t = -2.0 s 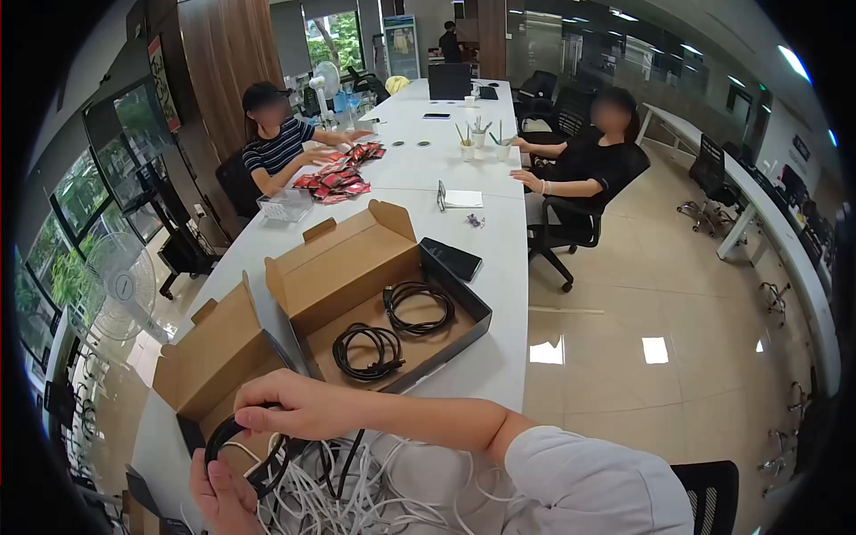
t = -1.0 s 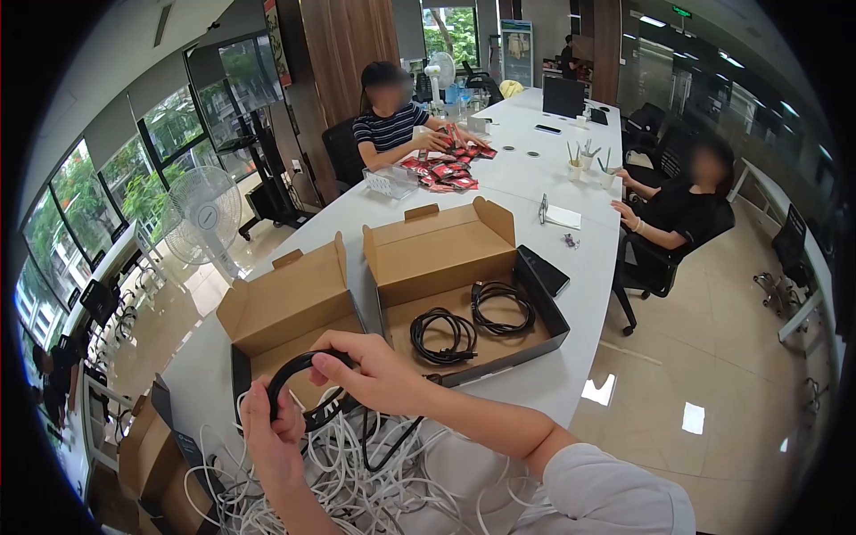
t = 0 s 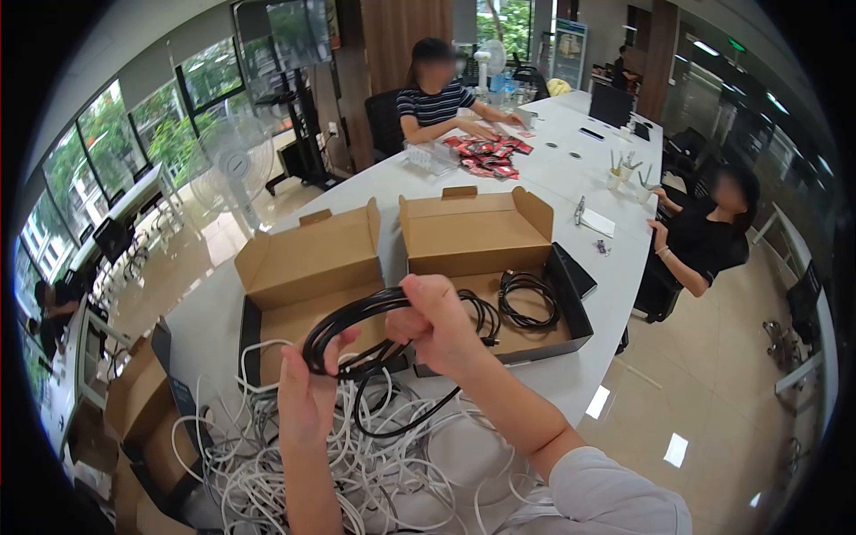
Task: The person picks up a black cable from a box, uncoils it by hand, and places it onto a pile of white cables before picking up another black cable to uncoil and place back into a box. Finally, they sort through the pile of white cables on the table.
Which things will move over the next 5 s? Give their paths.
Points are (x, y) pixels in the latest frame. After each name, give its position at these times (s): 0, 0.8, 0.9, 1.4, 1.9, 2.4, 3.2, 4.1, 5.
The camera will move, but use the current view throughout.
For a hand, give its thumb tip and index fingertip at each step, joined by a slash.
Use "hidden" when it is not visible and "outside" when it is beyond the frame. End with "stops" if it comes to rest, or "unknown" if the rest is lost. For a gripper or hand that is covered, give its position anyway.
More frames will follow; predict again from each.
black cable with a white tag: (358, 334) (341, 319) (333, 337) (306, 334) (326, 346) (327, 352) (309, 340) (344, 334) (301, 336)
left hand: (272, 346)/(338, 365) (298, 370)/(298, 314) (290, 362)/(313, 360) (276, 362)/(282, 374) (272, 346)/(297, 364) (241, 336)/(278, 367) (233, 327)/(266, 359) (281, 323)/(318, 357) (235, 325)/(258, 353)
right hand: (416, 272)/(429, 320) (412, 267)/(425, 326) (393, 279)/(411, 334) (381, 295)/(339, 302) (387, 307)/(374, 296) (373, 308)/(361, 310) (398, 301)/(384, 301) (423, 274)/(404, 281) (351, 321)/(334, 283)

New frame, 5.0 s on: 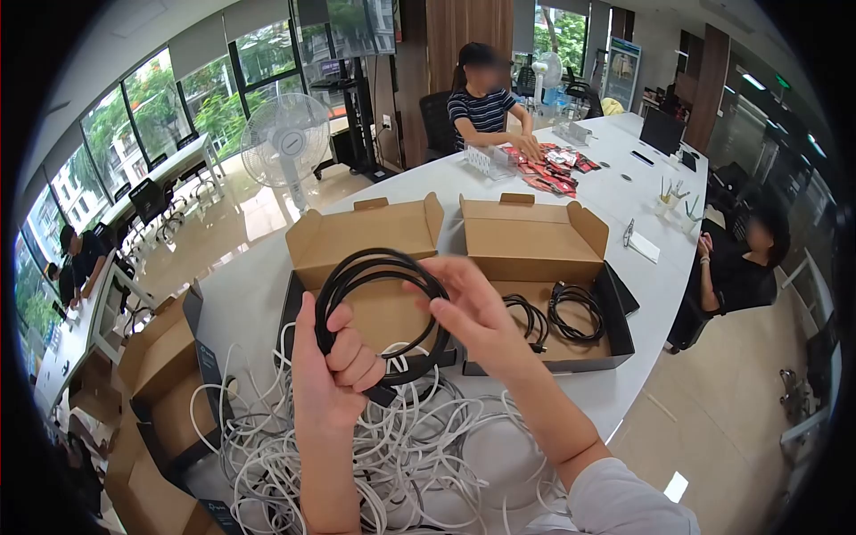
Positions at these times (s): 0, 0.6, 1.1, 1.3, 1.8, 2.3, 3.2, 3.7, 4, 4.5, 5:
black cable with a white tag: (381, 316) (362, 331) (386, 325) (408, 325) (444, 330) (442, 323) (429, 332) (430, 328) (422, 320) (419, 318) (428, 317)
left hand: (305, 295)/(331, 328) (273, 303)/(296, 332) (291, 325)/(313, 358) (313, 321)/(315, 379) (349, 316)/(350, 350) (346, 313)/(359, 342) (357, 323)/(373, 346) (366, 313)/(375, 341) (355, 323)/(365, 356) (362, 310)/(372, 341) (385, 308)/(394, 329)
right hand: (436, 306)/(423, 266) (437, 306)/(426, 281) (495, 284)/(468, 281) (512, 321)/(478, 296) (523, 358)/(521, 310) (503, 352)/(511, 312) (500, 353)/(499, 315) (519, 341)/(517, 283) (483, 355)/(497, 310) (478, 337)/(490, 295) (499, 295)/(497, 257)

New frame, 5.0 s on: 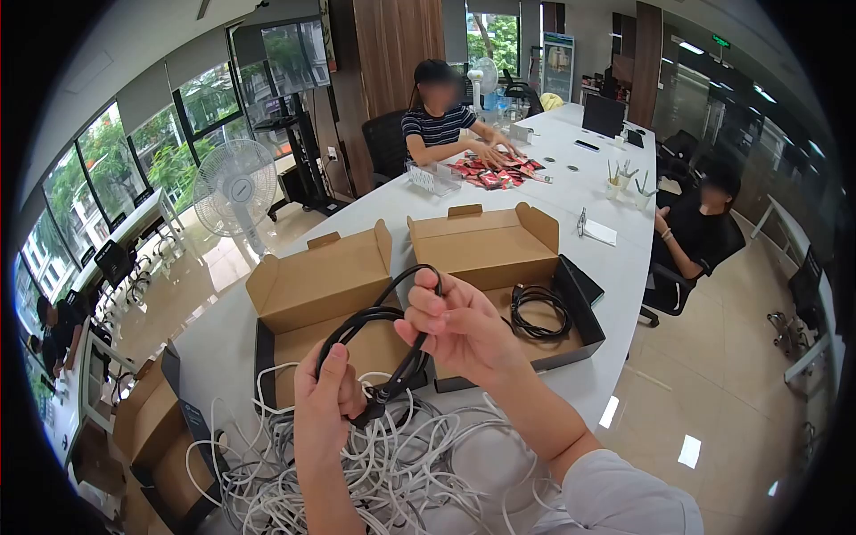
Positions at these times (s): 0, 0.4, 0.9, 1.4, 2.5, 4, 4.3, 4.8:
black cable with a white tag: (374, 348) (371, 349) (389, 358) (356, 345) (328, 344) (314, 361) (333, 336) (360, 316)
left hand: (335, 345)/(348, 363) (325, 343)/(334, 369) (335, 338)/(352, 355) (297, 340)/(318, 346) (265, 340)/(288, 345) (238, 351)/(272, 361) (260, 352)/(293, 359) (327, 392)/(333, 355)
right hand: (437, 316)/(429, 280) (426, 336)/(423, 299) (454, 277)/(446, 257) (421, 315)/(413, 293) (371, 349)/(373, 301) (405, 449)/(347, 402) (395, 383)/(378, 370) (388, 310)/(388, 319)

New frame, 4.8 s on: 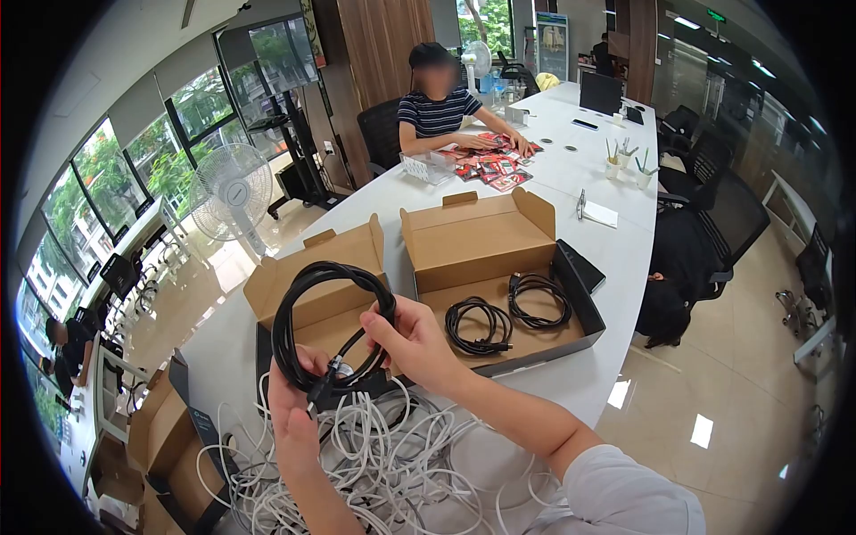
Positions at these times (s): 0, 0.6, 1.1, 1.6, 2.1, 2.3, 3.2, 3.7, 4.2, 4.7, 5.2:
black cable with a white tag: (333, 328) (340, 337) (323, 359) (345, 337) (354, 325) (347, 315) (312, 308) (290, 298) (361, 297) (376, 321) (371, 334)
left hand: (297, 408)/(309, 367) (325, 373)/(300, 349) (303, 366)/(284, 355) (356, 418)/(302, 344) (364, 404)/(356, 373) (346, 388)/(341, 367) (313, 341)/(292, 324) (302, 339)/(284, 322) (330, 340)/(322, 319) (308, 343)/(286, 317) (311, 341)/(292, 318)
right hand: (364, 318)/(366, 326) (373, 321)/(374, 308) (359, 359)/(360, 345) (382, 327)/(379, 332) (392, 322)/(388, 329) (378, 345)/(377, 322) (355, 361)/(347, 303) (363, 361)/(341, 319) (381, 351)/(365, 329) (390, 355)/(381, 343) (387, 332)/(372, 310)

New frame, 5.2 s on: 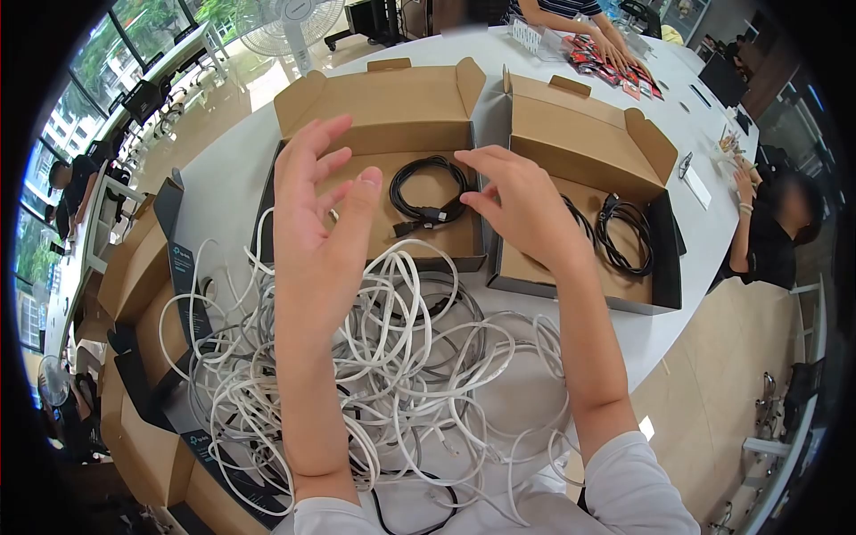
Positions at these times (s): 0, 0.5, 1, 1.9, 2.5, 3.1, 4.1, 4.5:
black cable with a white tag: (428, 193) (428, 193) (428, 193) (428, 193) (428, 193) (428, 193) (405, 185) (536, 133)
left hand: (372, 173)/(346, 127) (379, 176)/(363, 124) (500, 228)/(503, 147) (226, 518)/(219, 510) (271, 490)/(249, 478) (256, 478)/(238, 463) (246, 445)/(230, 436) (257, 464)/(229, 453)
right hand: (475, 197)/(465, 159) (475, 261)/(467, 231) (467, 280)/(453, 233) (414, 344)/(390, 288) (428, 500)/(413, 471) (446, 400)/(435, 362) (421, 219)/(422, 197) (553, 195)/(547, 164)

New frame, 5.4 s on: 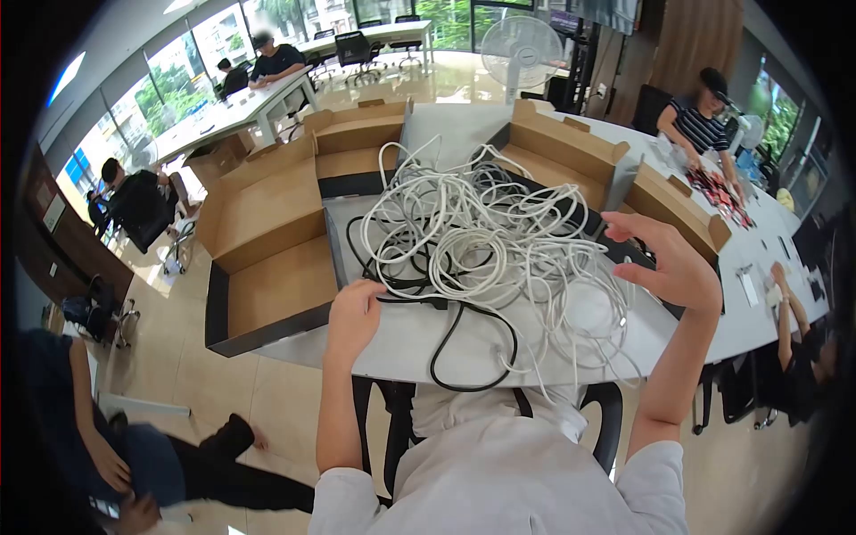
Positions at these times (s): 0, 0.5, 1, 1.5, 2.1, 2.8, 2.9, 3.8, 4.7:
black cable with a white tag: (652, 220) (653, 243) stops
black power cable: (468, 341) (468, 341) (474, 338) (491, 355) (595, 300) (607, 366) (607, 356) (526, 298) (589, 345)
left hand: (374, 298)/(381, 289) (450, 334)/(446, 319) (469, 334)/(456, 333) (496, 413)/(495, 400) (469, 324)/(469, 307) (589, 359)/(583, 351) (588, 341)/(580, 338) (407, 281)/(433, 292) (548, 324)/(565, 303)
right hand: (619, 274)/(610, 217) (545, 401)/(529, 350) (487, 399)/(475, 340) (530, 312)/(496, 310) (662, 311)/(633, 337) (666, 373)/(644, 350) (655, 365)/(641, 339) (632, 284)/(624, 280) (614, 350)/(612, 354)

